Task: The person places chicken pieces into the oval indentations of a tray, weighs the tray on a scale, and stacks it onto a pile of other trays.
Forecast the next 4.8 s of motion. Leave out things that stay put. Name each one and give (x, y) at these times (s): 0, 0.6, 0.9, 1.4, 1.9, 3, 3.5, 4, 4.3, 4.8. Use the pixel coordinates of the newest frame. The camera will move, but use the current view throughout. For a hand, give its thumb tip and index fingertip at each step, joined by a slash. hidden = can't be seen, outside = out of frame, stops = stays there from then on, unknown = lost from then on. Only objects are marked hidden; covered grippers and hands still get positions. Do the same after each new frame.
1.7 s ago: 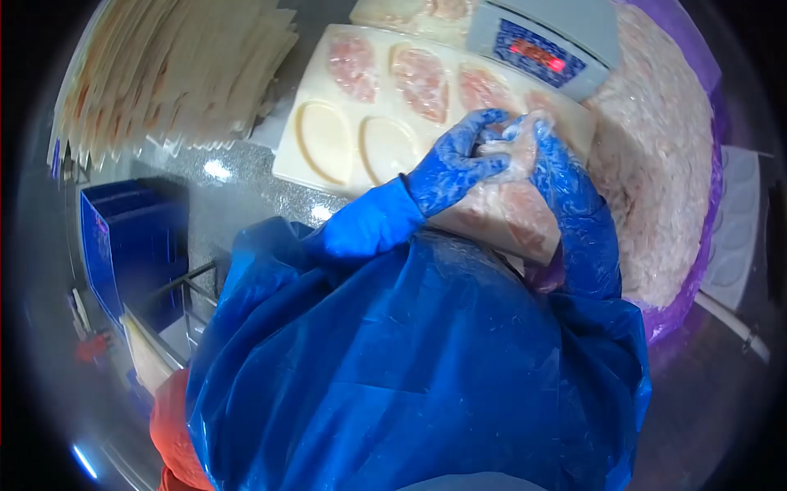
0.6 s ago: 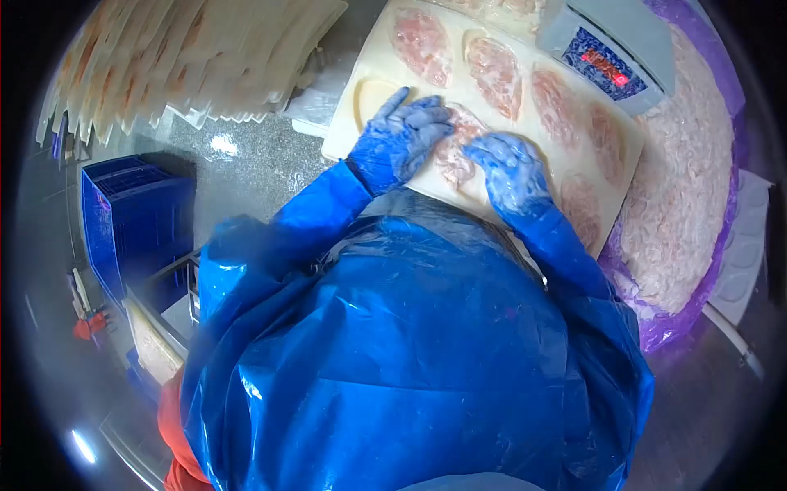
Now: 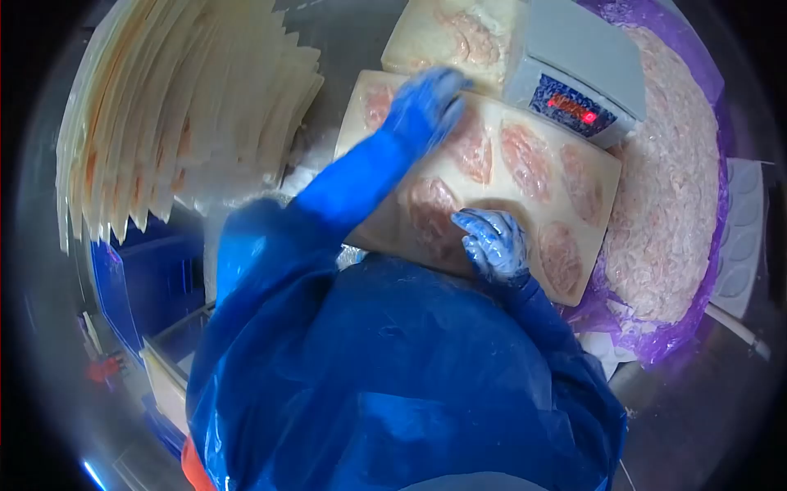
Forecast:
small raw chicken scrap: hidden (475, 78) (452, 173) (464, 247) hidden hidden hidden hidden hidden hidden
left hand: (463, 104)/(472, 83) (473, 67)/(481, 66) (449, 171)/(459, 157) (440, 280)/(452, 256) (489, 266)/(489, 218) (482, 267)/(482, 220) (532, 274)/(547, 231) (538, 293)/(563, 257) (533, 296)/(562, 261) (446, 226)/(437, 179)
right hand: (465, 241)/(457, 222) (505, 175)/(519, 140) (453, 188)/(450, 155) (542, 213)/(531, 213) (590, 233)/(580, 227) (555, 249)/(575, 210) (554, 297)/(574, 265) (567, 311)/(584, 287) (563, 318)/(569, 301) (514, 265)/(519, 241)

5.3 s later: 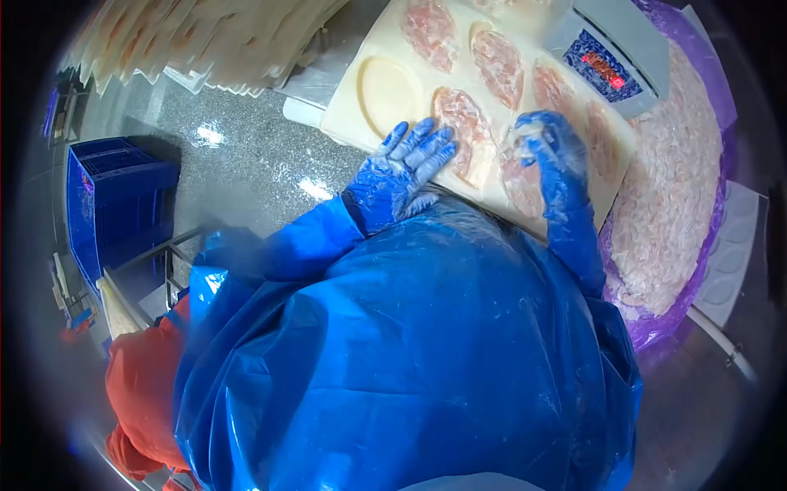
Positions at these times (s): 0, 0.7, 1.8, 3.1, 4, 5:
left hand: (434, 195)/(454, 144) (464, 158)/(482, 138) (469, 139)/(474, 116) (498, 79)/(511, 45) (559, 149)/(578, 102) (551, 110)/(560, 88)
right hand: (526, 134)/(526, 122) (467, 186)/(470, 170) (543, 205)/(549, 198) (546, 109)/(538, 87) (699, 190)/(702, 180) (573, 113)/(562, 77)

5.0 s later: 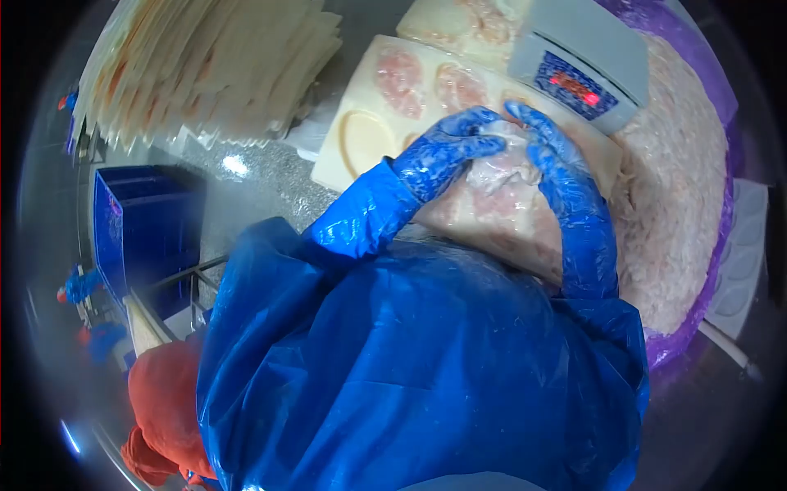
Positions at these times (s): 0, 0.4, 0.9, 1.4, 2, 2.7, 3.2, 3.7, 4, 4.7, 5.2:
white tray with oval indentations: (465, 147) (465, 147) (465, 147) (465, 147) (465, 147) (480, 143) (475, 131) (471, 142) (549, 57) (605, 37) (572, 56)
raw chicken piece: (435, 175) (435, 175) (435, 175) (435, 175) (435, 175) (435, 175) (435, 175) (435, 175) (544, 86) (575, 30) (554, 59)
raw chicken piece: (504, 157) (332, 113) (355, 145) (361, 152) (353, 165) (353, 165) (353, 165) (353, 165) (450, 34) outside outside
left hand: (499, 148)/(511, 124) (338, 88)/(343, 72) (350, 169)/(363, 153) (351, 138)/(361, 127) (347, 152)/(357, 124) (400, 177)/(380, 132) (357, 149)/(328, 126) (324, 133)/(332, 117) (377, 22)/(394, 8) outside (439, 11)/(449, 10)
right hand: (526, 146)/(515, 111) (426, 108)/(417, 102) (446, 65)/(434, 47) (386, 165)/(379, 155) (390, 177)/(375, 158) (603, 151)/(610, 135) (626, 131)/(629, 121) (576, 230)/(581, 209) (657, 196)/(658, 180) (708, 159)/(688, 145) (670, 202)/(684, 185)

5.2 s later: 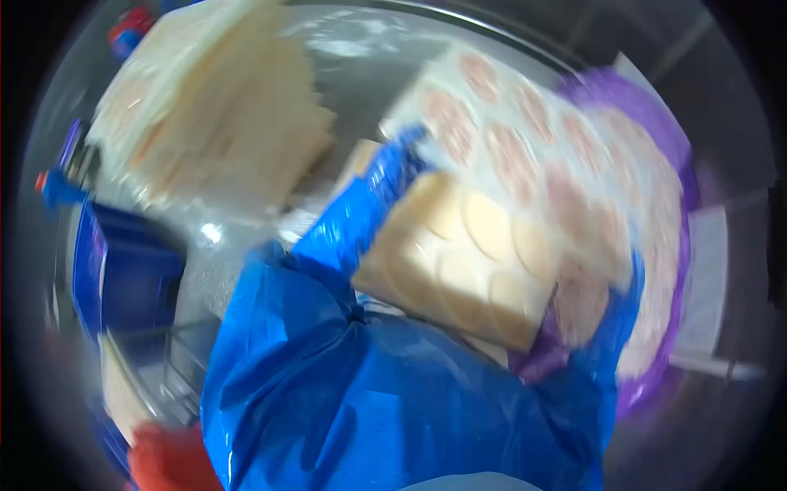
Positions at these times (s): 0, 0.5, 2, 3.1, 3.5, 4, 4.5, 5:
white tray with oval indentations: (529, 153) outside hidden hidden hidden hidden hidden hidden
handful of raw chicken pieces: hidden hidden (604, 272) (488, 257) (512, 253) stops
raw chicken piece: hidden hidden hidden (440, 235) (427, 241) (388, 186) (390, 177) (388, 176)
left hand: (422, 129)/(430, 125) (89, 231)/(117, 146) (623, 267)/(626, 254) (429, 239)/(429, 227) (415, 232)/(416, 227) (355, 182)/(368, 172) (362, 189)/(374, 180) (413, 172)/(407, 140)
right hand: (616, 264)/(630, 246) outside (628, 264)/(630, 252) (505, 254)/(511, 243) (434, 233)/(437, 227) (406, 216)/(399, 205) (410, 187)/(402, 181) (463, 247)/(460, 232)

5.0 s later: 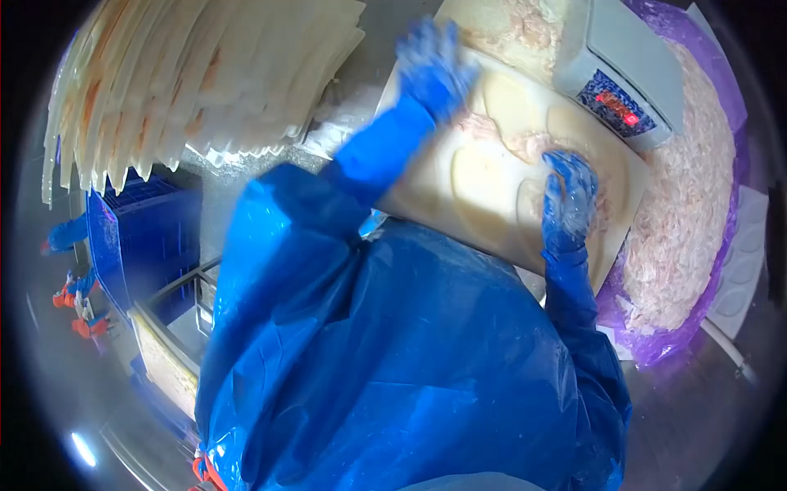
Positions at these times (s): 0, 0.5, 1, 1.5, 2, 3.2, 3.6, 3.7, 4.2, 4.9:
handful of raw chicken pieces: (588, 190) (588, 190) (588, 190) (588, 190) (588, 190) (588, 190) (554, 200) (563, 197) (588, 198) (588, 198)
raw chicken piece: hidden hidden hidden hidden hidden hidden (555, 152) (562, 161) (538, 212) (520, 189)
left hand: (476, 74)/(467, 34) (443, 127)/(451, 85) (433, 129)/(456, 104) (446, 145)/(457, 113) (445, 137)/(455, 117) (513, 145)/(507, 91) (547, 152)/(552, 133) (541, 148)/(548, 138) (549, 186)/(559, 173) (531, 165)/(539, 159)
right hand: (548, 178)/(545, 158) (534, 169)/(536, 153) (472, 123)/(472, 117) (487, 93)/(490, 74) (463, 121)/(459, 110) (579, 135)/(576, 118) (581, 164)/(588, 145) (589, 174)/(590, 160) (623, 194)/(625, 181) (511, 200)/(499, 184)

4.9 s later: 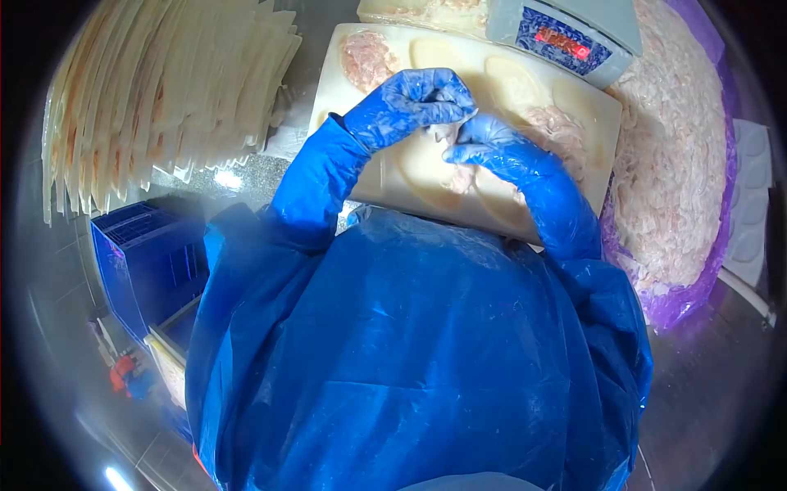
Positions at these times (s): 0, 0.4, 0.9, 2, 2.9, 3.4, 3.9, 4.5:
raw chicken piece: (453, 142) (439, 91) (435, 67) (442, 67) stops
small raw chicken scrap: hidden hidden hidden hidden outside (457, 22) (452, 103) (490, 110)
left hand: (456, 114)/(466, 106) (419, 66)/(428, 54) (427, 92)/(441, 65) (424, 96)/(427, 50) outside (419, 24)/(447, 7) (440, 99)/(444, 88) (475, 130)/(470, 102)
right hand: (451, 158)/(439, 146) (467, 90)/(458, 78) (448, 93)/(447, 70) (416, 123)/(434, 75) (472, 61)/(488, 28) (469, 45)/(469, 24) (462, 112)/(465, 97) (521, 91)/(512, 93)

